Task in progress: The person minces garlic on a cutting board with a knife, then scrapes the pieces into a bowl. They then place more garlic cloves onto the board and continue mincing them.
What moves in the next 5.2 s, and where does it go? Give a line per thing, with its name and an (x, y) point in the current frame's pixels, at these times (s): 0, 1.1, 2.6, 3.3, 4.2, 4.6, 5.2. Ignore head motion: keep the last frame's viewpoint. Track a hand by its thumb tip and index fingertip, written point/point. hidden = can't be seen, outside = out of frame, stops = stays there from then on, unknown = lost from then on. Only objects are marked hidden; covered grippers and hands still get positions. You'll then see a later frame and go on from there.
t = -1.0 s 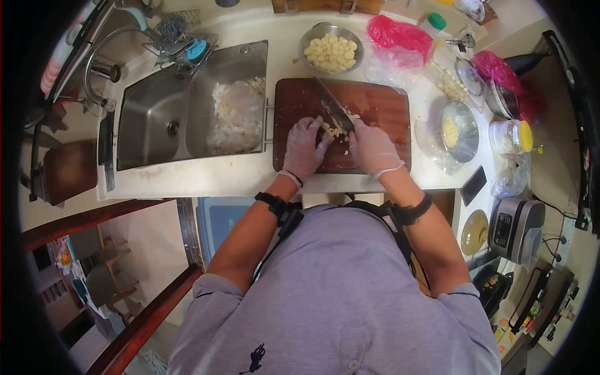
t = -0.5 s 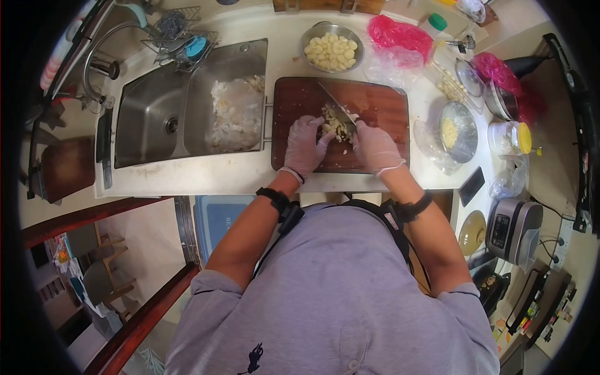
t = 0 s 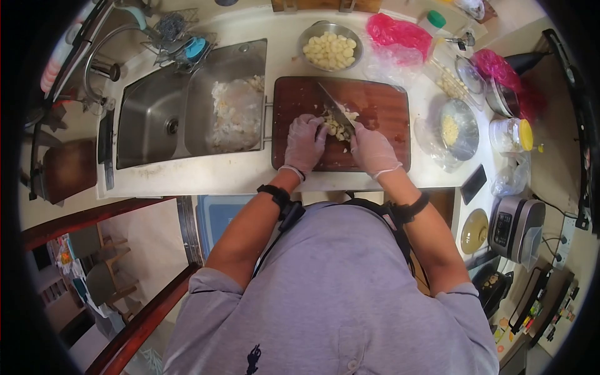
kitchen knife: (339, 109) (335, 109) (358, 110) (360, 109) (343, 108) stops
left hand: (325, 128)/(321, 121) (325, 129)/(321, 126) (340, 149)/(334, 114) (337, 137)/(329, 111) (332, 134)/(325, 117) (332, 133)/(325, 118) (328, 131)/(323, 120)
right hand: (353, 135)/(358, 135) (351, 138)/(357, 139) (366, 136)/(371, 136) (372, 134)/(377, 135) (357, 135)/(363, 134) (356, 136)/(361, 136) (353, 139)/(360, 138)

